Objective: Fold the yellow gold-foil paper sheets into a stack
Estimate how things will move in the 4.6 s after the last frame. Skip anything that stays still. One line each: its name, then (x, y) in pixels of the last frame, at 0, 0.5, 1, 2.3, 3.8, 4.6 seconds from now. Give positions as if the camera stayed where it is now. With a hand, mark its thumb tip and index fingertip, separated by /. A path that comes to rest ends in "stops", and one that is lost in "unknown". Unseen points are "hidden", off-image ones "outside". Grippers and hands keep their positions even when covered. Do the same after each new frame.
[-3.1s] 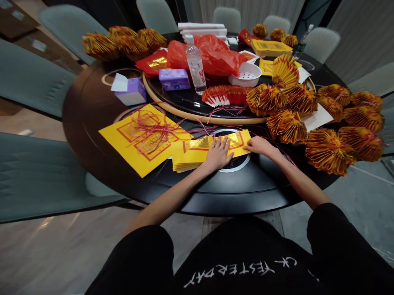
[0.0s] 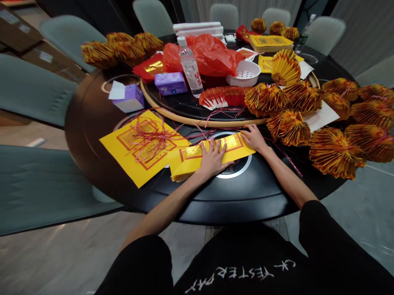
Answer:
right hand: (241, 134)/(238, 133) (241, 134)/(238, 132) (241, 142)/(234, 139) (239, 161)/(228, 159) (239, 161)/(228, 160) (264, 164)/(253, 154)

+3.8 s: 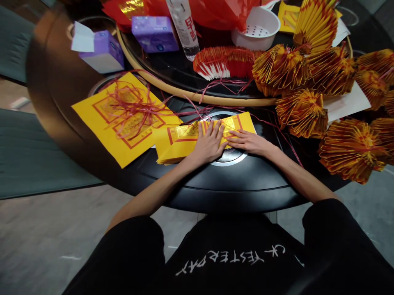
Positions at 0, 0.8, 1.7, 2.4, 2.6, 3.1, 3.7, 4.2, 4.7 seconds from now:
right hand: (237, 148)/(224, 146) (264, 154)/(253, 142) (228, 155)/(237, 137) (232, 153)/(243, 137) (220, 146)/(230, 129) (241, 152)/(243, 137) (223, 143)/(223, 127) (235, 151)/(235, 136) (256, 153)/(254, 140)

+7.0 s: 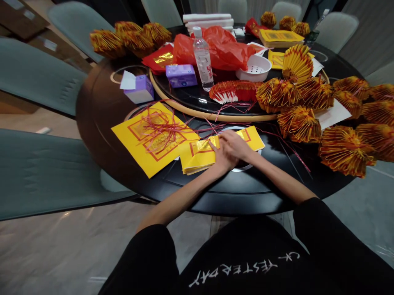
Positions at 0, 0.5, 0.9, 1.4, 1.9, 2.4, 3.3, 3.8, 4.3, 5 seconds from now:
left hand: (238, 152)/(236, 140) (238, 151)/(235, 140) (239, 152)/(231, 138) (244, 158)/(236, 139) (244, 158)/(236, 140) (244, 158)/(236, 140) (239, 149)/(237, 139) stops
right hand: (221, 142)/(217, 140) (248, 131)/(247, 127) (251, 147)/(240, 144) (246, 155)/(236, 153) (246, 157)/(237, 156) (245, 157)/(236, 157) (251, 157)/(238, 153) (245, 162)/(237, 152) (240, 167)/(244, 150) (249, 164)/(257, 149)

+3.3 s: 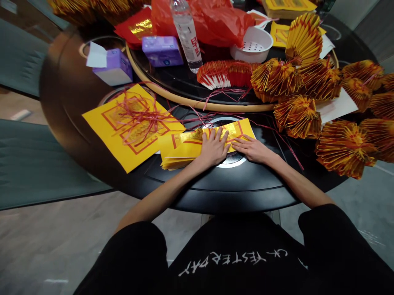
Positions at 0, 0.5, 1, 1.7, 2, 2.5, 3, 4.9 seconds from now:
left hand: (230, 144)/(228, 131) (229, 145)/(228, 131) (228, 145)/(225, 130) (229, 145)/(226, 130) (228, 145)/(226, 130) (229, 145)/(226, 130) (227, 144)/(224, 129) (237, 154)/(241, 146)
right hand: (243, 152)/(229, 148) (235, 158)/(228, 147) (229, 163)/(236, 145) (239, 161)/(249, 144) (226, 152)/(233, 136) (250, 155)/(247, 142) (228, 150)/(229, 136) unknown

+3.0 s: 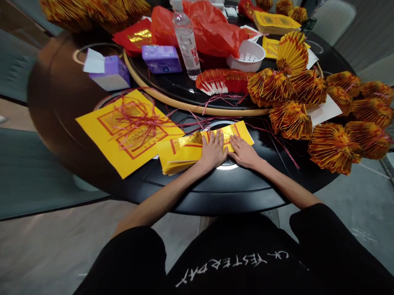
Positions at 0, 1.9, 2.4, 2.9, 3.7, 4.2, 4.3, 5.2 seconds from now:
left hand: (226, 147)/(223, 133) (235, 157)/(239, 149) (227, 149)/(224, 136) unknown

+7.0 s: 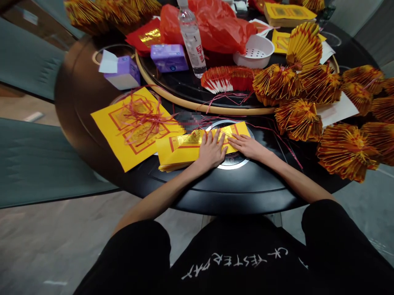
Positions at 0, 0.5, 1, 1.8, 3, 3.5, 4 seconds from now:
left hand: (226, 147)/(223, 134) (226, 148)/(224, 134) (227, 148)/(224, 134) (230, 149)/(224, 134) (232, 151)/(229, 136) (230, 149)/(229, 136) (234, 154)/(233, 149)
right hand: (236, 149)/(226, 144) (240, 155)/(233, 144) (237, 152)/(235, 140) (248, 151)/(241, 142) (236, 155)/(233, 141) (248, 135)/(249, 138) (239, 141)/(246, 145)

